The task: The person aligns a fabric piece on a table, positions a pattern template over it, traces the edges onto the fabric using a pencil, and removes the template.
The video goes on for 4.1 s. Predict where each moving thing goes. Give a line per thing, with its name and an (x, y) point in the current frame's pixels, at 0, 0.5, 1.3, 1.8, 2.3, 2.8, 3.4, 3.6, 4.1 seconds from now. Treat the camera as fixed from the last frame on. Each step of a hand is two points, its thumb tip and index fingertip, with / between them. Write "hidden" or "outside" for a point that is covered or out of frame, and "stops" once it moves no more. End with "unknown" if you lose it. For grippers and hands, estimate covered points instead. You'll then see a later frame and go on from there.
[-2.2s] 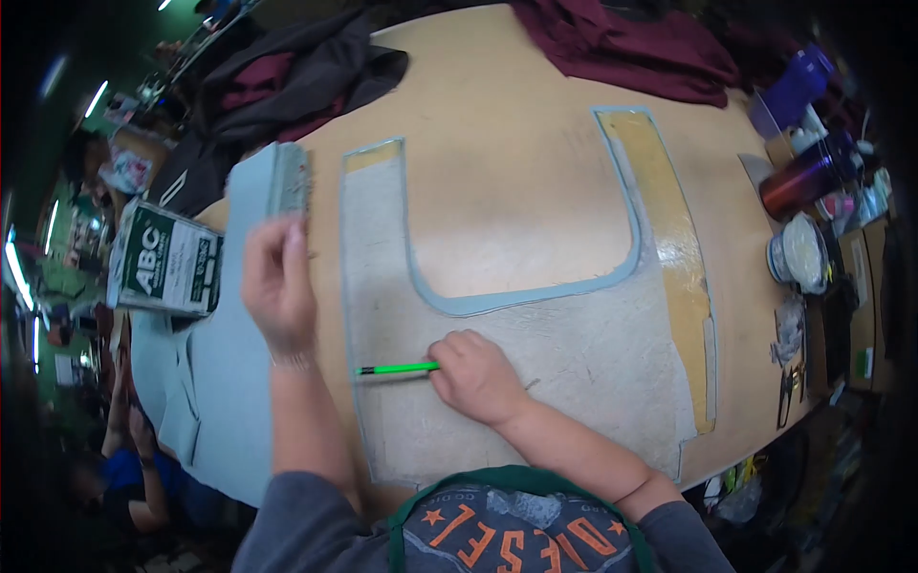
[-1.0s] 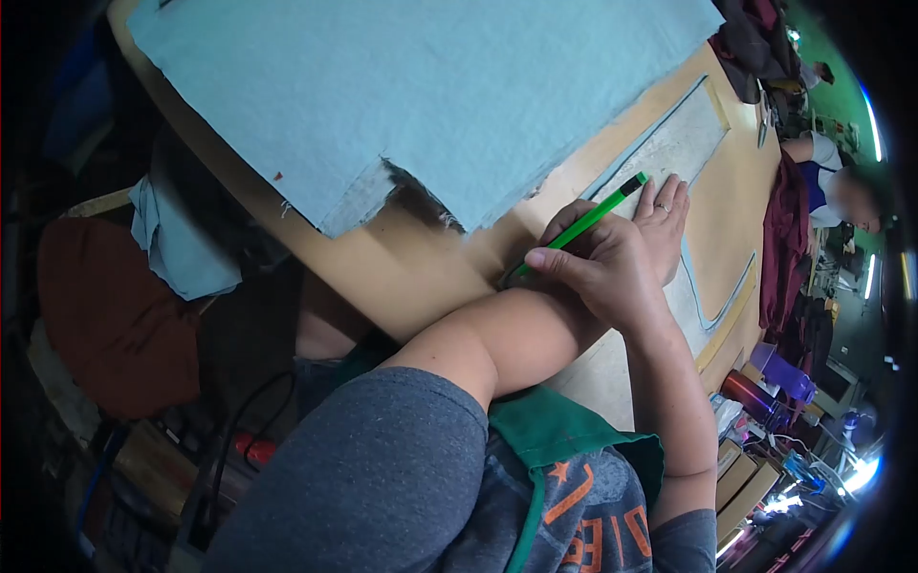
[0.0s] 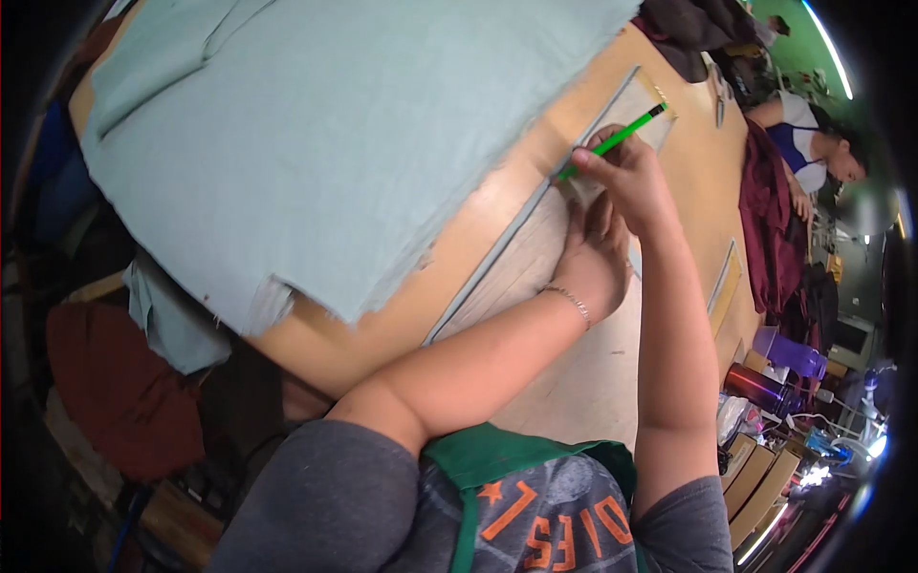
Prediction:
green pencil: (611, 142) (677, 73) (483, 255) (593, 170) (683, 55) (530, 232) (574, 182) (634, 112) (713, 91)
right hand: (578, 155)/(589, 151) (658, 66)/(664, 68) (440, 307)/(462, 289) (553, 186)/(565, 180) (657, 53)/(663, 55) (480, 267)/(506, 257) (530, 211)/(549, 204) (601, 120)/(611, 118) (688, 79)/(695, 88)

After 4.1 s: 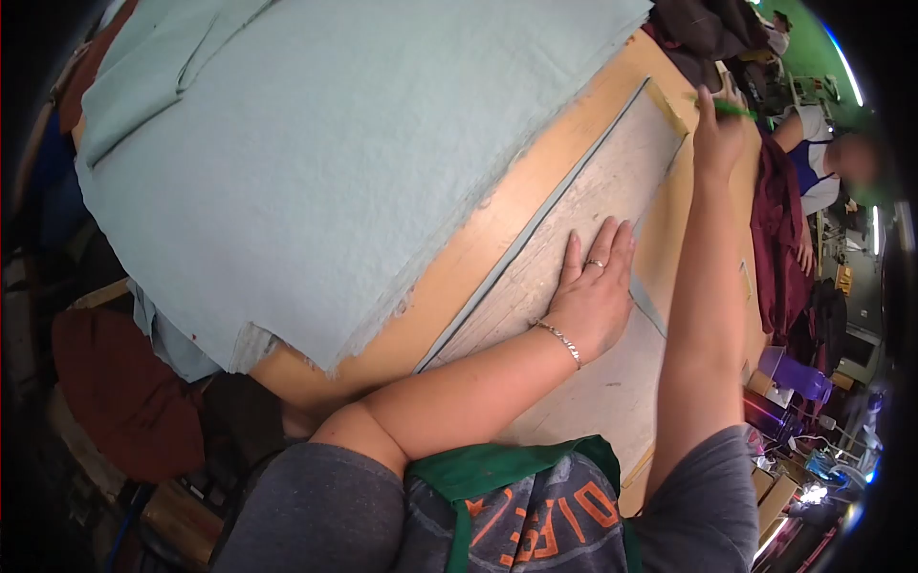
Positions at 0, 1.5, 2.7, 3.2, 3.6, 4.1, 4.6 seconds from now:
green pencil: (729, 107) (700, 85) (728, 157) (658, 275) (734, 239) (725, 159) (674, 315)
left hand: (627, 300)/(626, 241) (676, 152)/(674, 121) (670, 148)/(672, 123) stops
right hand: (702, 94)/(709, 104) (675, 71)/(678, 75) (704, 137)/(706, 144) (649, 253)/(662, 253) (704, 218)/(706, 220) (702, 141)/(706, 147) (650, 297)/(661, 297)

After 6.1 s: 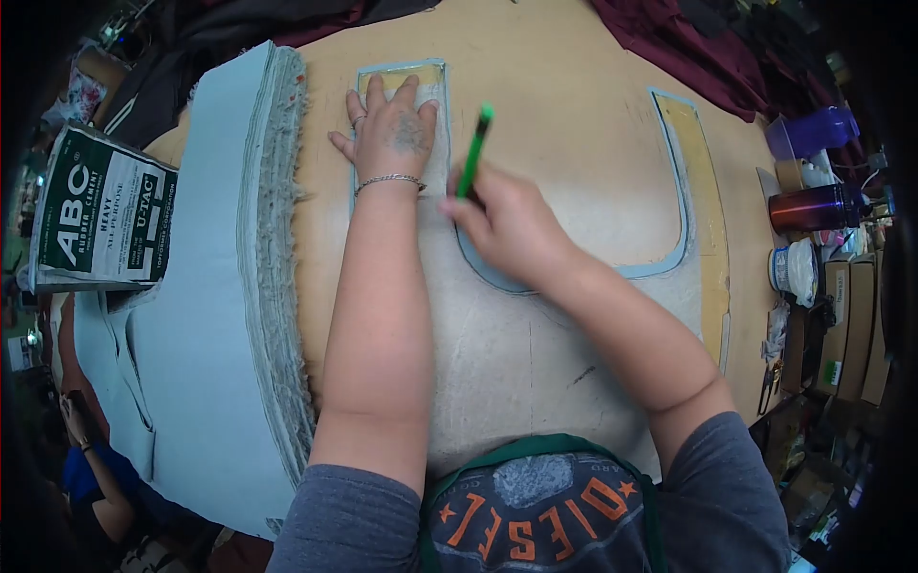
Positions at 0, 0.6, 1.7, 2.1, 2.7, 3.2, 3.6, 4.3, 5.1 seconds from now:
green pencil: (472, 160) (458, 163) (670, 246) (722, 228) (720, 74) (699, 92) (736, 212) (706, 103) (729, 253)
right hand: (451, 202)/(461, 186) (447, 201)/(453, 183) (642, 274)/(647, 268) (693, 247)/(695, 243) (695, 76)/(696, 76) (666, 85)/(669, 89) (702, 200)/(703, 201) (675, 107)/(679, 106) (691, 257)/(696, 258)

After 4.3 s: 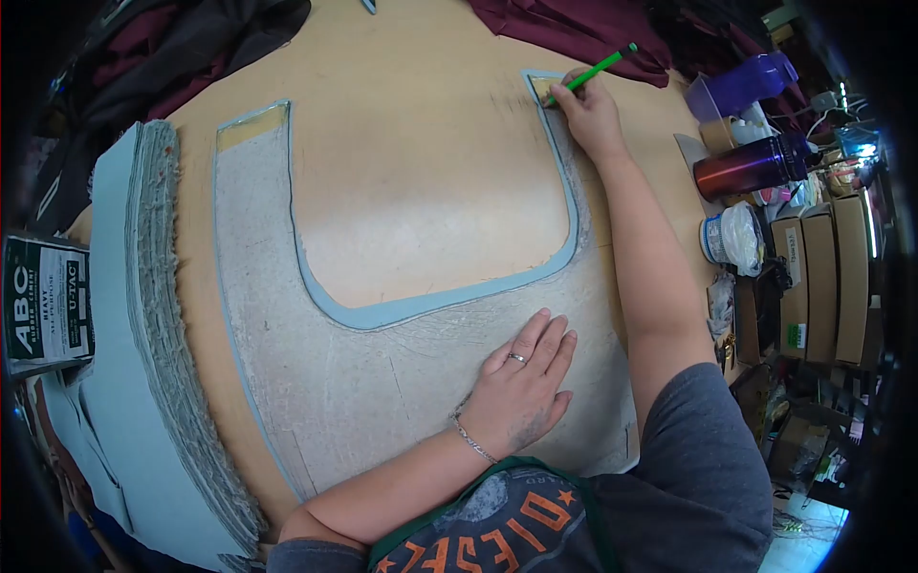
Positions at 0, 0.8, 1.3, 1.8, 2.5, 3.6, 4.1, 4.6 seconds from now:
green pencil: (591, 73) (630, 240) (634, 190) (573, 46) (584, 51) (669, 161) (672, 183) (691, 310)
right hand: (551, 86)/(559, 84) (580, 253)/(588, 252) (592, 203)/(599, 198) (539, 58)/(547, 59) (562, 54)/(573, 58) (641, 163)/(644, 165) (650, 192)/(651, 195) (675, 300)/(674, 300)

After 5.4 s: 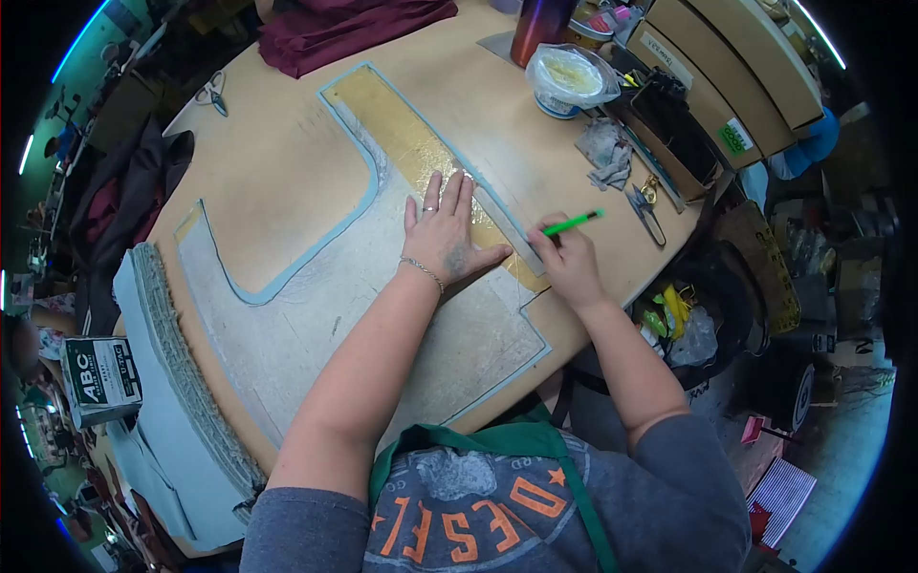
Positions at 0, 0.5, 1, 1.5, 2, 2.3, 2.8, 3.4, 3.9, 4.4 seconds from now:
green pencil: (568, 223) (551, 222) (467, 117) (668, 333) (546, 210) (516, 200) (475, 275) (557, 188) (538, 188) (538, 177)
U-shaped pattern template: (359, 301) (359, 301) (359, 301) (359, 301) (359, 301) (361, 310) (354, 360) (454, 259) (445, 229) (471, 200)
light blue fabric piece: (316, 251) (316, 251) (316, 251) (316, 251) (316, 251) (316, 251) (316, 251) (293, 419) outside (270, 568)
right hand: (528, 227)/(534, 224) (521, 225)/(528, 222) (451, 138)/(460, 133) (638, 331)/(637, 333) (548, 242)/(546, 238) (515, 228)/(522, 226) (484, 306)/(507, 275) (556, 209)/(572, 193) (532, 208)/(546, 200) (538, 193)/(557, 182)

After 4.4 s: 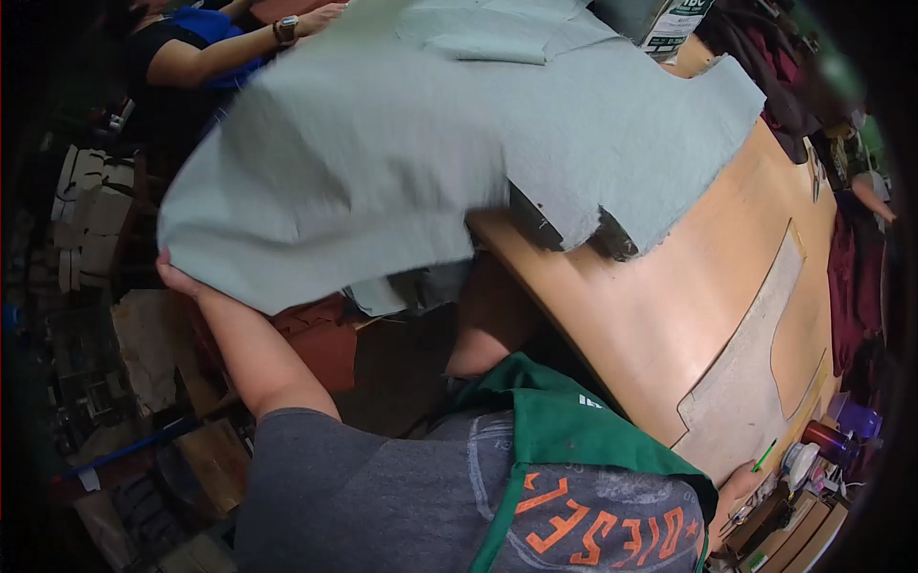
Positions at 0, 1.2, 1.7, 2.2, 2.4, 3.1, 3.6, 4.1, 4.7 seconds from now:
green pencil: (763, 457) (756, 459) (756, 458) (756, 457) (762, 374) (715, 201) (786, 474) (742, 498) (729, 501)
U-shaped pattern template: (746, 408) (732, 402) (718, 405) (721, 403) (747, 392) stops
light blue fabric piece: (351, 186) (494, 348) stops
light blue fabric piece: (588, 136) (588, 136) (618, 107) (634, 97) (620, 92) (603, 143) (680, 305) (697, 367) (719, 381)
left hand: (168, 249)/(178, 224) (684, 235)/(671, 207) (681, 204)/(670, 197) (695, 175)/(675, 178) (690, 180)/(679, 176) (549, 43)/(517, 6) (521, 14)/(492, 1) (681, 323)/(697, 273) (685, 311)/(679, 308)
right hand: (757, 459)/(757, 467) (747, 462)/(746, 467) (748, 460)/(746, 465) (751, 456)/(748, 461) (754, 378)/(749, 384) (687, 218)/(679, 222) (775, 453)/(771, 443) (729, 490)/(730, 486) (715, 495)/(723, 485)

